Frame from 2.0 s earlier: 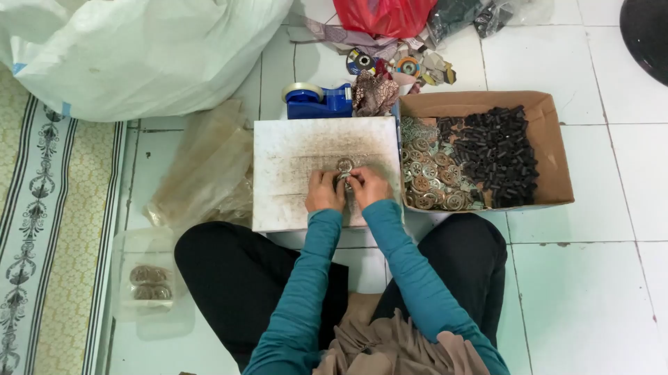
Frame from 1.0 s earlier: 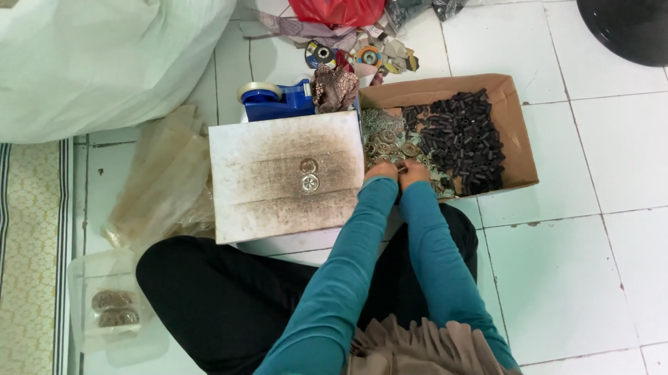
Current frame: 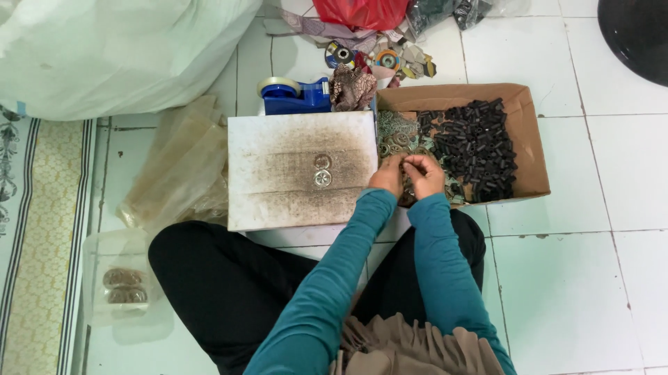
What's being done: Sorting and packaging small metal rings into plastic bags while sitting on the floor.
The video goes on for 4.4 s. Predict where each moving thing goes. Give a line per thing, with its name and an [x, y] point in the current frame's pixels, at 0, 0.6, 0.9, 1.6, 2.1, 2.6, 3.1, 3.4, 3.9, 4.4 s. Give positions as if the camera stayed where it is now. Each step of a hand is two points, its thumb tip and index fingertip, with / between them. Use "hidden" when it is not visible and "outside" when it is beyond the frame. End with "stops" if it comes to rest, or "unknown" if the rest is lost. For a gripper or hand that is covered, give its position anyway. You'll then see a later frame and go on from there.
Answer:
copper-toned metal ring: [403, 164] [315, 202] [320, 198] stops
silver metal ring: hidden hidden hidden hidden hidden [376, 192] [321, 219] stops
left hand: [399, 174]/[404, 155] [316, 202]/[315, 197] [321, 200]/[321, 194] [411, 200]/[414, 198] [410, 191]/[405, 189] [381, 190]/[380, 182] [318, 215]/[318, 208] [338, 199]/[340, 192] [418, 202]/[418, 197] [420, 199]/[415, 195]
right hand: [406, 163]/[405, 158] [322, 200]/[322, 194] [325, 196]/[325, 189] [427, 192]/[421, 184] [423, 192]/[419, 190] [385, 184]/[388, 180] [323, 212]/[323, 203] [349, 193]/[351, 188] [428, 200]/[427, 189] [424, 190]/[427, 189]

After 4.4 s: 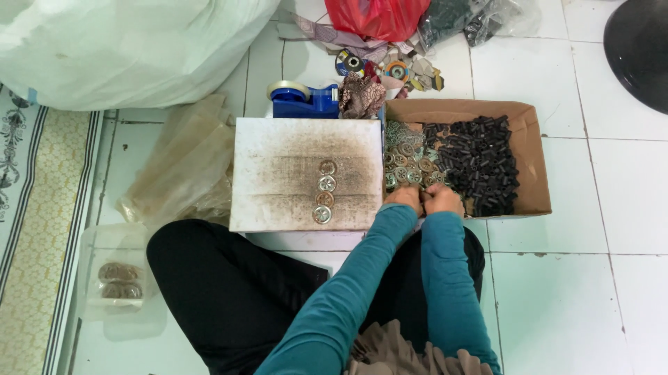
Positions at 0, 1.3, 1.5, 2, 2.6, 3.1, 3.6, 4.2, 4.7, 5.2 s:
silver metal ring: hidden hidden hidden [410, 177] [344, 167] stops
copper-toned metal ring: hidden hidden hidden hidden hidden hidden hidden [420, 176] [348, 185] [340, 182]
left hand: [420, 202]/[416, 197] [408, 183]/[410, 169] [411, 186]/[413, 174] [409, 179]/[406, 164] [345, 180]/[334, 165] [385, 168]/[382, 152] [411, 197]/[411, 178] [417, 175]/[424, 162] [350, 190]/[349, 179] [339, 188]/[337, 179]
right hand: [425, 194]/[428, 193] [419, 183]/[423, 174] [424, 187]/[422, 180] [413, 175]/[420, 171] [352, 161]/[355, 156] [402, 151]/[404, 148] [428, 181]/[432, 177] [420, 171]/[425, 166] [351, 185]/[354, 177] [344, 180]/[346, 171]

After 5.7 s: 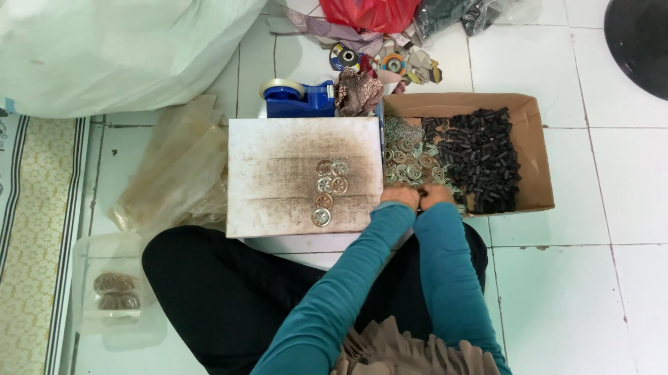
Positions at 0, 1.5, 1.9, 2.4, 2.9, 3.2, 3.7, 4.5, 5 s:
copper-toned metal ring: hidden [394, 199] [345, 204] stops
left hand: [408, 207]/[409, 202] [393, 200]/[399, 186] [345, 208]/[349, 193] [351, 200]/[353, 187] [415, 198]/[408, 183] [415, 199]/[410, 190] [412, 193]/[411, 186] [341, 217]/[340, 211] [372, 204]/[371, 198]
right hand: [418, 194]/[417, 187] [406, 192]/[401, 185] [352, 199]/[353, 189] [375, 187]/[376, 180] [427, 191]/[428, 188] [425, 191]/[424, 185] [423, 192]/[423, 188] [347, 215]/[355, 206] [382, 190]/[389, 185]

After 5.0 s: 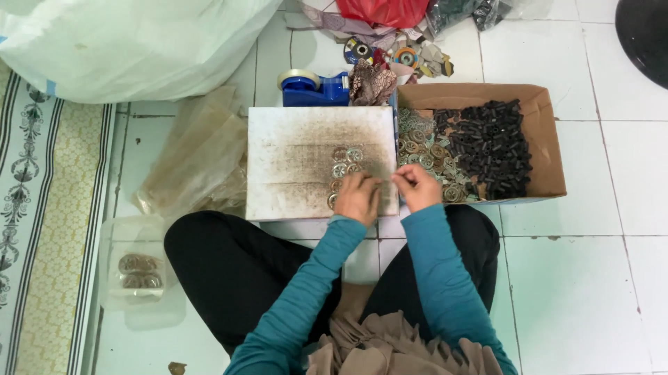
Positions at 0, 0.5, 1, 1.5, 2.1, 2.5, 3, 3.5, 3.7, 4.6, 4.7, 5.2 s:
silver metal ring: hidden hidden hidden hidden [376, 152] [354, 150] stops
small clear plastic bag: hidden hidden hidden hidden hidden hidden hidden hidden hidden [245, 157] [246, 159] [127, 199]
left hand: [380, 190]/[379, 184] [414, 183]/[413, 183] [414, 182]/[413, 187] [420, 178]/[420, 169] [369, 152]/[377, 140] [347, 154]/[350, 142] [349, 154]/[352, 142] [241, 152]/[241, 141] [247, 165]/[240, 154] [252, 163]/[242, 168] [254, 163]/[243, 168] [124, 211]/[143, 209]
right hand: [389, 177]/[397, 172] [427, 185]/[422, 168] [428, 183]/[424, 171] [433, 179]/[429, 168] [380, 150]/[383, 142] [358, 143]/[360, 138] [357, 144]/[364, 141] [362, 135]/[368, 136] [326, 134]/[327, 133] [257, 163]/[262, 154] [258, 163]/[265, 163] [259, 164]/[266, 165]

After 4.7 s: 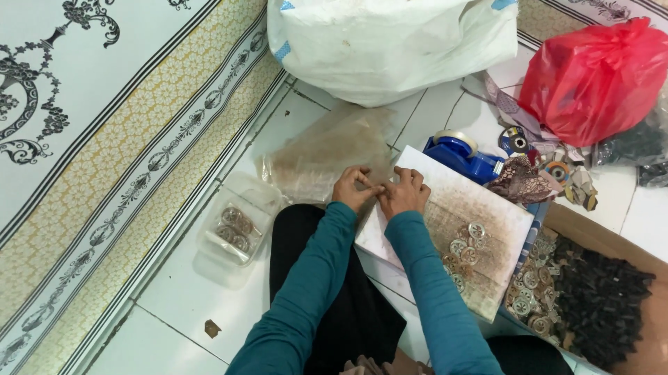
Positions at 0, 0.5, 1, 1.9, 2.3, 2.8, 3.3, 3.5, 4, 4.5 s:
silver metal ring: [476, 230] [476, 230] [476, 230] [476, 230] [476, 230] [475, 226] [487, 230] [528, 238] hidden hidden
small clear plastic bag: [374, 179] [290, 171] [337, 217] [365, 261] [381, 256] [448, 238] [466, 239] [468, 230] [481, 228] [490, 244]
left hand: [381, 188]/[367, 186] [282, 180]/[297, 187] [338, 244]/[327, 245] [425, 289]/[415, 268] [405, 286]/[425, 267] [445, 259]/[466, 271] [452, 234]/[478, 223] [459, 224]/[484, 208] [465, 210]/[490, 193] [482, 229]/[511, 209]
right hand: [381, 188]/[385, 191] [383, 190]/[386, 193] [391, 199]/[394, 175] [422, 288]/[418, 274] [447, 295]/[442, 282] [487, 229]/[494, 223] [489, 230]/[498, 225] [530, 238]/[545, 231] [496, 223]/[502, 214] [480, 232]/[483, 228]

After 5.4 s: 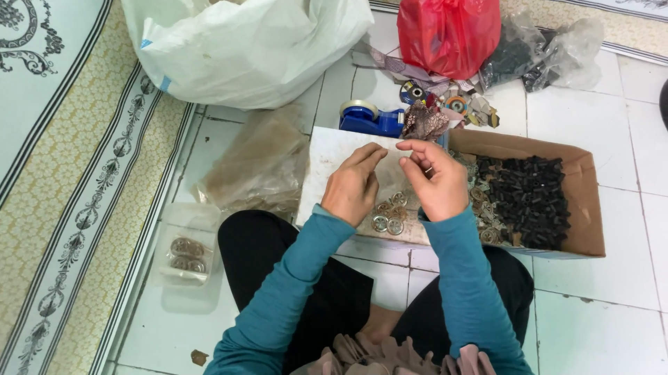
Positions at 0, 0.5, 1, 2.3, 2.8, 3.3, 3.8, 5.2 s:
copper-toned metal ring: [399, 200] [399, 200] [399, 200] [399, 200] [399, 200] [402, 197] [443, 142] hidden
copper-toned metal ring: [398, 214] [398, 214] [398, 214] [398, 214] [398, 214] [398, 214] [398, 214] [408, 204]
small clear plastic bag: [382, 179] [380, 170] [375, 174] [376, 160] [382, 146] [397, 152] [403, 156] [399, 159]
left hand: [373, 174]/[387, 149] [370, 162]/[387, 134] [364, 162]/[379, 135] [376, 132]/[383, 111] [379, 124]/[382, 100] [392, 137]/[399, 118] [395, 143]/[403, 126] [394, 146]/[403, 126]
right hand: [405, 160]/[401, 147] [405, 167]/[404, 158] [392, 180]/[397, 173] [387, 121]/[393, 97] [410, 123]/[412, 112] [403, 201]/[403, 188] [450, 142]/[460, 132] [409, 207]/[414, 198]

